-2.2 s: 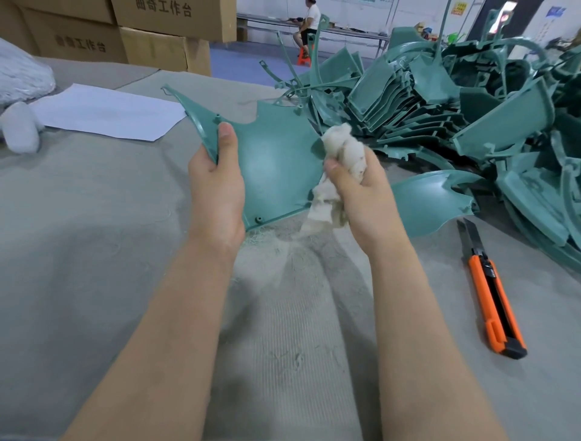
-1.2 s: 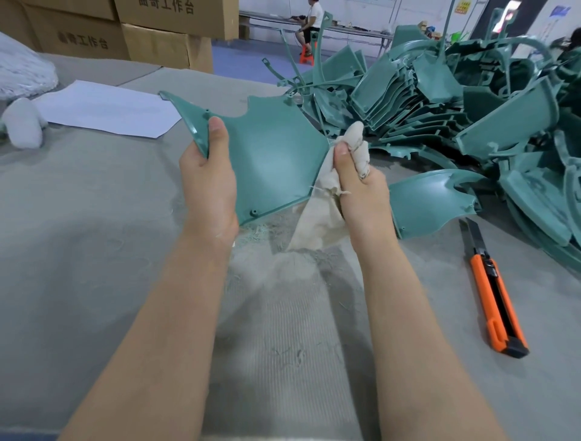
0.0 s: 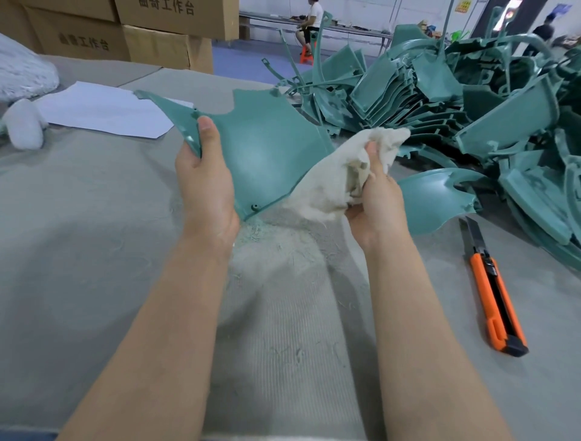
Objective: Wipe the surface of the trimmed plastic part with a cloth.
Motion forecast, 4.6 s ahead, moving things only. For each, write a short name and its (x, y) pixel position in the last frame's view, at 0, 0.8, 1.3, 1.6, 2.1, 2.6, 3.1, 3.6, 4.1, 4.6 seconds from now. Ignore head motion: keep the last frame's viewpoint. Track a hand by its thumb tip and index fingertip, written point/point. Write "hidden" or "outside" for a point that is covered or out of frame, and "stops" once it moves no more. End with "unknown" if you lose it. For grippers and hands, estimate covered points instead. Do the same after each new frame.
green plastic part with long curved arm: (263, 150) (308, 170) (250, 135) (270, 128) (401, 112) (326, 183) (315, 160) (315, 136) (217, 68) (142, 126)
off-white cloth: (343, 177) (374, 167) (292, 183) (293, 196) (381, 183) (366, 160) (372, 159) (353, 167) (259, 175) (270, 159)
left hand: (205, 120)/(229, 118) (270, 147)/(288, 136) (207, 128)/(221, 107) (232, 123)/(244, 101) (302, 167)/(327, 133) (312, 128)/(342, 160) (315, 157)/(322, 150) (320, 154)/(320, 143) (226, 91)/(213, 73) (239, 114)/(253, 128)
right hand: (366, 142)/(342, 158) (371, 159)/(354, 155) (292, 174)/(281, 189) (302, 167)/(293, 173) (376, 185)/(365, 171) (347, 164)/(347, 159) (351, 162)/(337, 166) (328, 165)/(320, 161) (254, 171)/(238, 182) (281, 163)/(265, 164)

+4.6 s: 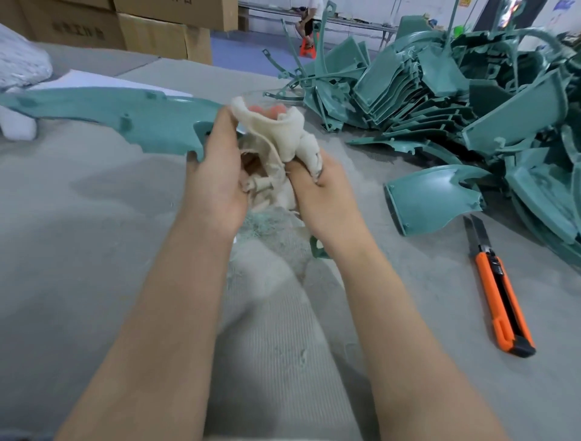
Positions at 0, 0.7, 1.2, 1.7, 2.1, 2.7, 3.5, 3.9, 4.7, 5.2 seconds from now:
green plastic part with long curved arm: (141, 116) (88, 161) (79, 167) (99, 187) (107, 184) (105, 186) (161, 50) (311, 62) (308, 144) (371, 126)
off-white cloth: (274, 153) (281, 186) (281, 207) (283, 177) (284, 181) (268, 190) (361, 138) (339, 126) (350, 168) (395, 168)
left hand: (243, 106)/(257, 121) (155, 105)/(159, 85) (139, 104)/(154, 83) (138, 120)/(152, 87) (132, 117)/(148, 90) (137, 119)/(149, 101) (218, 58)/(275, 79) (337, 167)/(341, 183) (321, 185)/(295, 211) (364, 146)/(259, 86)
right hand: (286, 158)/(269, 159) (289, 178)/(280, 198) (286, 192)/(279, 193) (297, 163)/(303, 151) (301, 168)/(297, 161) (286, 174)/(291, 187) (370, 136)/(375, 122) (338, 135)/(340, 127) (354, 165)/(344, 171) (386, 177)/(379, 180)

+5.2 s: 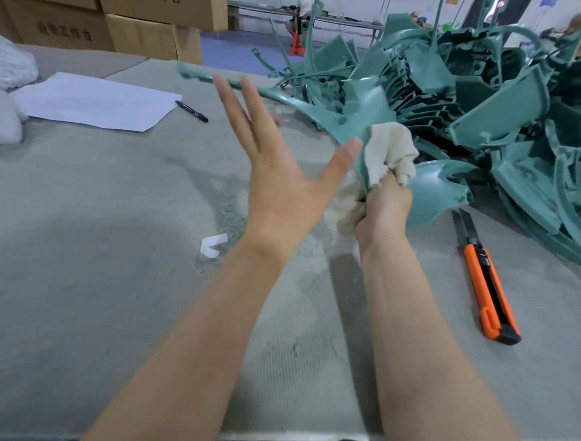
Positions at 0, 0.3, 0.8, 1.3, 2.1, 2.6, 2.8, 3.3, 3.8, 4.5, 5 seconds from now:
green plastic part with long curved arm: (359, 123) (297, 118) (274, 161) (287, 140) (289, 156) (291, 163) (279, 146) (280, 136) (264, 128) (262, 140) (264, 156)
off-white cloth: (383, 164) (333, 159) (356, 145) (266, 137) (318, 166) (324, 176) (297, 156) (242, 143) (228, 157) (307, 139) (318, 155)
left hand: (349, 142)/(244, 85) (291, 139)/(194, 101) (230, 124)/(240, 119) (230, 121)/(277, 125) (258, 123)/(295, 127) (269, 131)/(302, 138) (254, 122)/(286, 125) (223, 115)/(274, 127) (196, 117)/(257, 132) (214, 120)/(243, 107) (213, 115)/(232, 109)
right hand: (374, 173)/(367, 176) (343, 166)/(330, 171) (367, 157)/(400, 126) (251, 164)/(251, 127) (339, 152)/(340, 142) (343, 145)/(342, 144) (299, 161)/(296, 142) (255, 172)/(237, 147) (256, 183)/(230, 162) (310, 165)/(298, 141) (319, 155)/(322, 132)

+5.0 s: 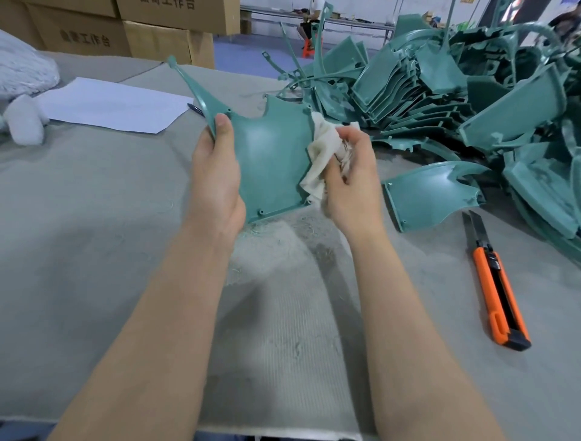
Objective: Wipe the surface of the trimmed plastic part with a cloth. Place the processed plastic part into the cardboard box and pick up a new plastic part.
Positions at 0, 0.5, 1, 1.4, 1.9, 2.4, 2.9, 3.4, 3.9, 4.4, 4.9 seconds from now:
green plastic part with long curved arm: (271, 156) (319, 156) (291, 140) (290, 138) (303, 116) hidden hidden hidden hidden hidden hidden
off-white cloth: (325, 156) (377, 161) (348, 159) (351, 155) (379, 174) outside hidden hidden (363, 219) (412, 221) (376, 164)
green plastic part with long curved arm: (431, 194) (431, 194) (431, 194) (431, 194) (431, 194) (431, 194) (431, 194) (431, 194) (431, 194) (439, 178) (347, 143)
left hand: (222, 117)/(240, 112) (317, 145)/(325, 145) (279, 128)/(287, 124) (273, 125)/(280, 123) (288, 109)/(296, 105) unknown
right hand: (326, 156)/(328, 134) (388, 156)/(370, 176) (347, 149)/(334, 156) (342, 154)/(339, 149) (384, 166)/(372, 164) unknown

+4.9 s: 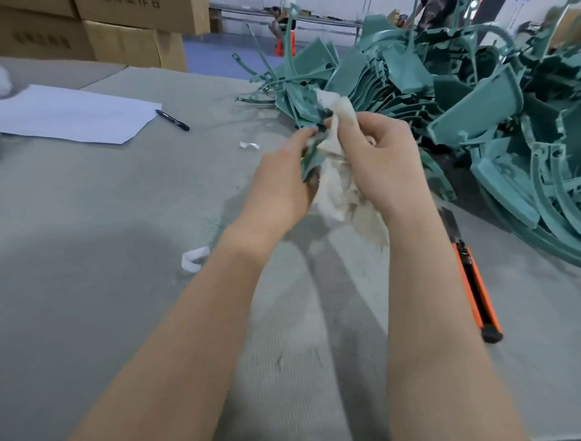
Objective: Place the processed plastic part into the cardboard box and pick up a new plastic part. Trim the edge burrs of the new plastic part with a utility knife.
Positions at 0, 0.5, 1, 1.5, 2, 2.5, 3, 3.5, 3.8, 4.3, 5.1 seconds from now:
off-white cloth: (343, 173) (328, 227) (279, 248) stops
green plastic part with long curved arm: (316, 150) (236, 146) (269, 163) (281, 171) (256, 170) (260, 175) (238, 172) (243, 180) (247, 186) (257, 187) (243, 161)
orange utility knife: (472, 277) (472, 277) (472, 277) (469, 288) (395, 235) (332, 220) (375, 161) (358, 163) (369, 168) (363, 161) (281, 176)
left hand: (318, 164)/(317, 125) (200, 145)/(193, 143) (272, 169)/(273, 161) (287, 173)/(282, 169) (262, 169)/(258, 166) (266, 177)/(262, 173) (237, 172)/(242, 167) (220, 180)/(228, 179) (213, 186)/(224, 186) (216, 189)/(229, 189) (217, 176)/(230, 165)
right hand: (339, 116)/(341, 156) (335, 170)/(348, 167) (324, 162)/(325, 158) (391, 214)/(388, 220) (379, 223)/(374, 212) (323, 225)/(334, 232) (365, 160)/(368, 170) (365, 143)/(359, 173) (375, 145)/(370, 185) (366, 142)/(365, 181) (280, 162)/(296, 197)

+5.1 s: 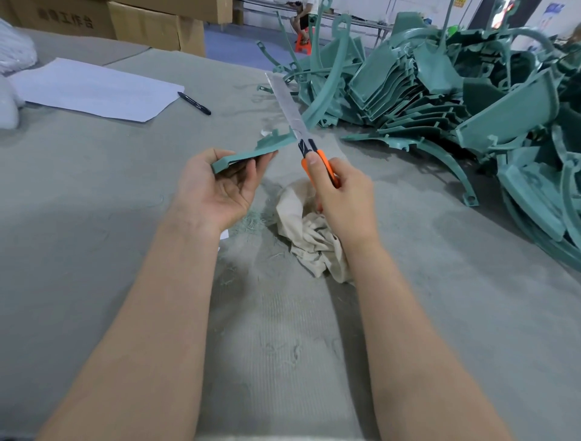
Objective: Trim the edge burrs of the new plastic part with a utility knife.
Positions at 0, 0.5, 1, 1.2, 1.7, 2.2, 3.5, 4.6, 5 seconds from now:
green plastic part with long curved arm: (277, 143) (278, 141) (278, 135) (271, 135) (256, 138) (269, 131) (275, 149) (254, 131) (254, 127)
orange utility knife: (315, 161) (314, 163) (321, 164) (312, 164) (293, 174) (322, 161) (374, 155) (273, 176) (294, 162)
left hand: (243, 158)/(257, 149) (247, 157)/(263, 149) (243, 152)/(267, 144) (241, 150)/(265, 140) (240, 153)/(251, 145) (242, 149)/(264, 137) (241, 154)/(255, 152) (223, 147)/(239, 140) (235, 143)/(250, 131)
right hand: (308, 150)/(320, 188) (311, 148)/(320, 189) (317, 151)/(325, 190) (307, 151)/(318, 192) (287, 159)/(300, 198) (320, 149)/(326, 190) (372, 138)/(365, 178) (262, 172)/(283, 207) (287, 151)/(296, 187)

